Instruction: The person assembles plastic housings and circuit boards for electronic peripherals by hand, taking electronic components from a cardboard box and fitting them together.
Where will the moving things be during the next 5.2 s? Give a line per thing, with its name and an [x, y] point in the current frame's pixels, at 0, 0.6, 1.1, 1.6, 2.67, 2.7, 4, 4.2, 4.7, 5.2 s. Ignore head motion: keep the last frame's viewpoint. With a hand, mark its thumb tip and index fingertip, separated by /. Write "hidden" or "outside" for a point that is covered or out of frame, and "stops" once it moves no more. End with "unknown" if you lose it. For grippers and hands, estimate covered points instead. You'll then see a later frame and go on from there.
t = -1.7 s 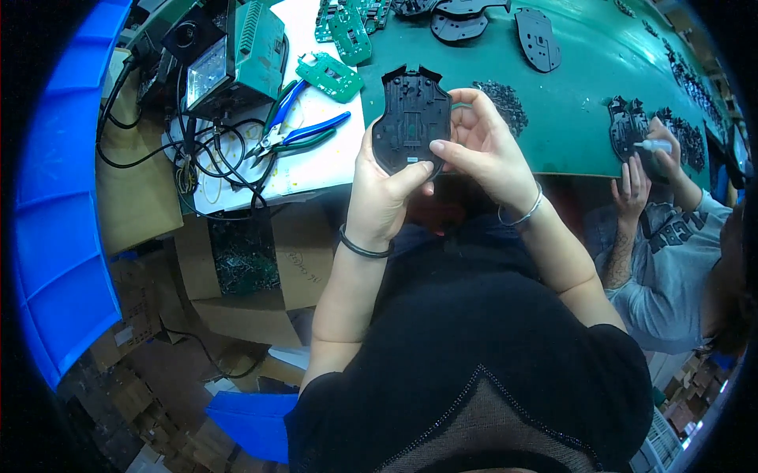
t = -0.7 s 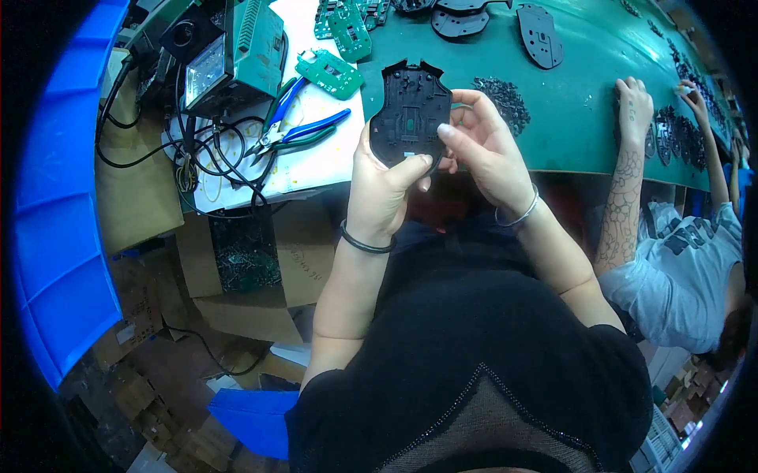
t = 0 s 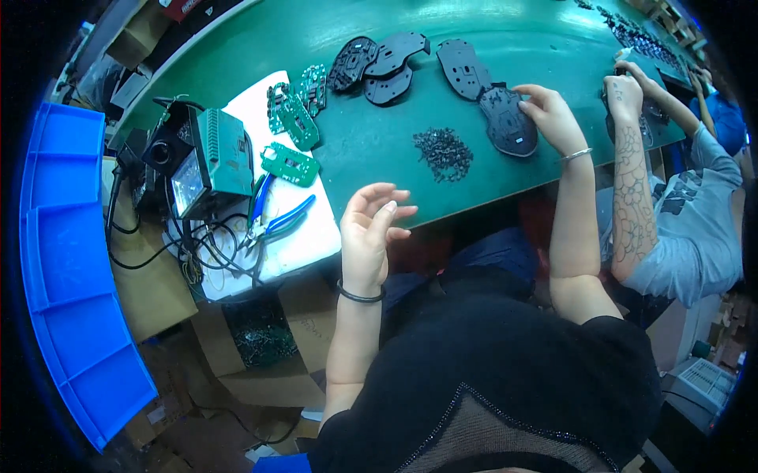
black plastic mouse base: [463, 69] [472, 39] [358, 182] [357, 184] [351, 193] [350, 193] [349, 197] [349, 196] [433, 143] [561, 111]
left hand: [392, 202]/[387, 184] [380, 185]/[385, 176] [350, 187]/[351, 172] [361, 194]/[349, 168] [379, 204]/[354, 171] [380, 206]/[353, 172] [387, 217]/[358, 176] [386, 216]/[359, 177] [430, 178]/[399, 146] [411, 57]/[400, 48]
right hand: [513, 103]/[510, 90] [459, 36]/[472, 20] [420, 128]/[420, 118] [422, 121]/[419, 115] [396, 195]/[395, 191] [396, 196]/[394, 192] [384, 195]/[380, 152] [384, 194]/[381, 153] [457, 123]/[456, 103] [566, 100]/[570, 88]

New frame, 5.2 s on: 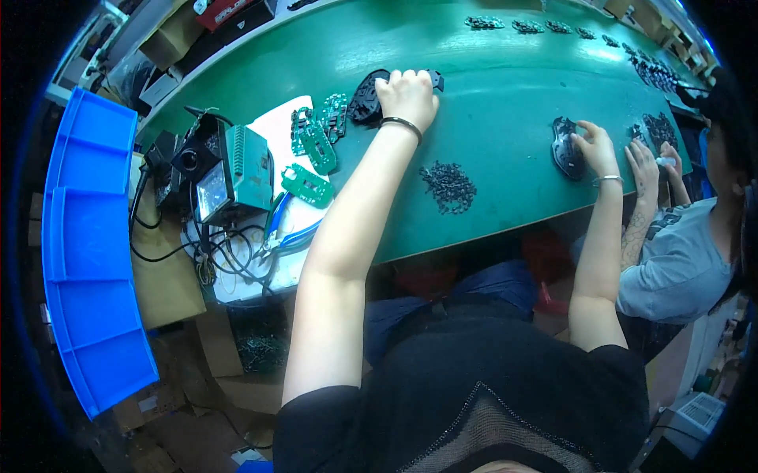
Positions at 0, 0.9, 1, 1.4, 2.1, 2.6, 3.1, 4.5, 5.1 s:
black plastic mouse base: [567, 148] [616, 162] [616, 162] [616, 162] hidden hidden hidden hidden hidden
black plastic mouse base: [424, 83] [363, 207] [359, 200] [367, 203] [373, 204] [377, 200] [505, 143] [554, 139] [554, 139]
black plastic mouse base: [404, 115] [404, 115] [404, 115] [404, 115] [404, 115] [404, 115] [404, 115] [392, 188] [389, 193]
left hand: [430, 90]/[421, 81] [368, 209]/[364, 180] [371, 211]/[362, 185] [390, 228]/[386, 209] [398, 232]/[391, 214] [398, 229]/[393, 208] [446, 161]/[426, 135] [400, 208]/[383, 179] [400, 213]/[381, 182]
right hand: [575, 136]/[579, 125] [425, 148]/[426, 144] [421, 159]/[420, 155] [411, 213]/[409, 208] [402, 216]/[404, 191] [403, 206]/[402, 173] [522, 138]/[519, 122] [424, 199]/[423, 195] [416, 206]/[419, 203]

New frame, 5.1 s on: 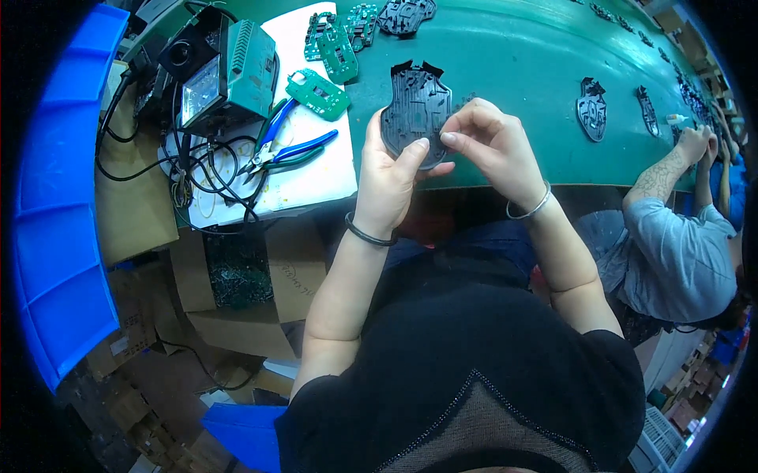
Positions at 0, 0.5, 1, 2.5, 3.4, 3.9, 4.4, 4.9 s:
black plastic mouse base: [416, 116] [420, 114] [431, 112] [454, 113] [454, 113] [462, 112] [557, 99] [569, 103]
black plastic mouse base: [406, 15] [406, 15] [406, 15] [406, 15] [406, 15] [406, 15] [409, 11] [474, 52]
left hand: [427, 140]/[407, 103] [439, 149]/[411, 107] [444, 150]/[422, 108] [462, 149]/[450, 109] [463, 151]/[447, 107] [472, 142]/[460, 108] [416, 30]/[390, 5] [464, 67]/[432, 3]
right hand: [445, 137]/[448, 134] [445, 136]/[451, 109] [453, 121]/[457, 93] [476, 115]/[480, 100] [469, 135]/[480, 94] [486, 117]/[486, 93] [564, 89]/[565, 74] [502, 48]/[493, 45]

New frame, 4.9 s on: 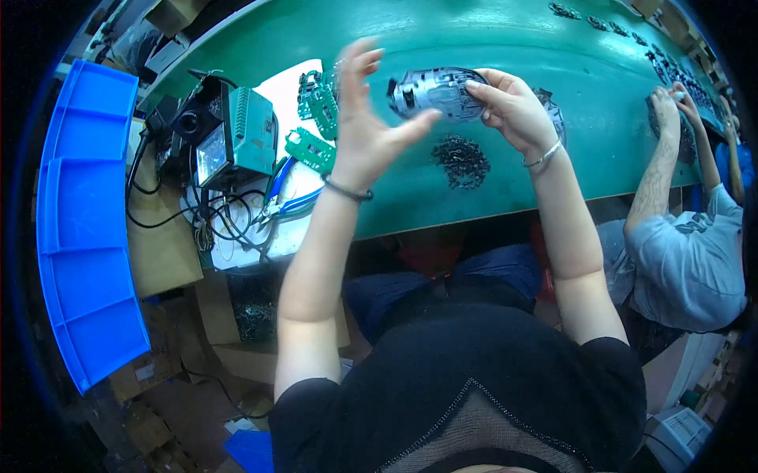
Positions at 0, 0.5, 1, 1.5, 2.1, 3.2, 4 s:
black plastic mouse base: [438, 95] [357, 184] [378, 178] [393, 170] [390, 173] [417, 166] [417, 169]
left hand: [423, 116]/[384, 61] [364, 183]/[354, 160] [379, 196]/[386, 167] [408, 198]/[400, 164] [415, 203]/[403, 172] [430, 197]/[421, 168] [431, 201]/[424, 170]
right hand: [463, 85]/[457, 82] [439, 143]/[439, 136] [395, 157]/[395, 153] [438, 177]/[438, 173] [423, 193]/[424, 185] [434, 181]/[438, 142] [434, 181]/[440, 146]

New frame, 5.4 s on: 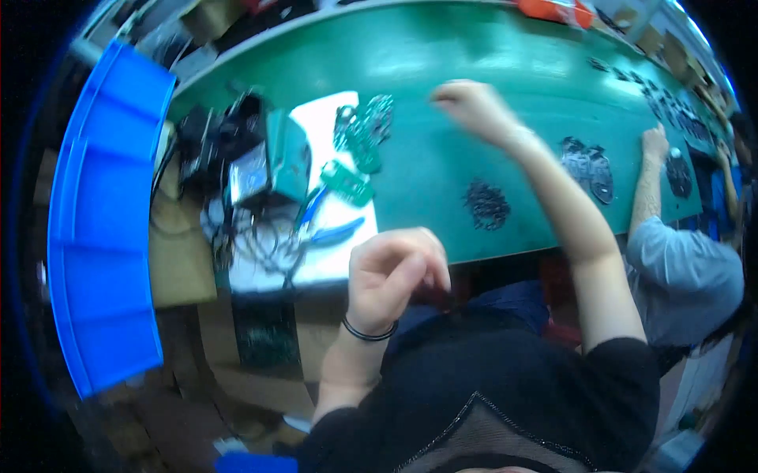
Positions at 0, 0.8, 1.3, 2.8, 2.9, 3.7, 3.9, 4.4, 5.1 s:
green circuit board: [378, 118] [498, 64] [560, 68] [571, 62] stops
green circuit board: [364, 147] [364, 147] [364, 147] [364, 147] [364, 147] [488, 49] [497, 48] stops
left hand: [421, 256]/[437, 270] [414, 237]/[414, 230] [414, 243]/[414, 235] [420, 238]/[417, 229] [420, 238]/[417, 230] [425, 240]/[422, 233] stops
right hand: [439, 104]/[433, 98] [512, 57]/[510, 54] [578, 64]/[579, 66] [459, 64]/[452, 57] [433, 78]/[428, 71] [481, 46]/[482, 46] [395, 95]/[397, 89] [382, 87]/[377, 85] [427, 29]/[426, 24]

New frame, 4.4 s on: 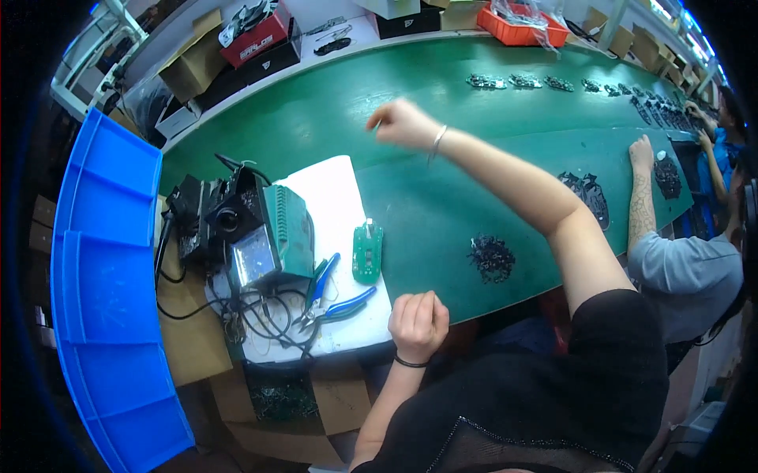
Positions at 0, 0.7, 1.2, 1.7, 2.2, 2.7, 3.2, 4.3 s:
green circuit board: [367, 252] [367, 252] [367, 252] [435, 84] [441, 87] [441, 87] hidden hidden
left hand: [435, 297]/[432, 292] [436, 297]/[433, 292] [434, 300]/[432, 295] [422, 303]/[423, 297] [436, 297]/[437, 291] [372, 383]/[371, 381] [323, 412]/[320, 410] [289, 382]/[301, 401]
right hand: [377, 141]/[370, 137] [415, 70]/[414, 64] [470, 77]/[467, 70] [431, 99]/[425, 83] [449, 205]/[426, 188] [433, 294]/[395, 301] [378, 410]/[354, 409] [301, 354]/[306, 333]

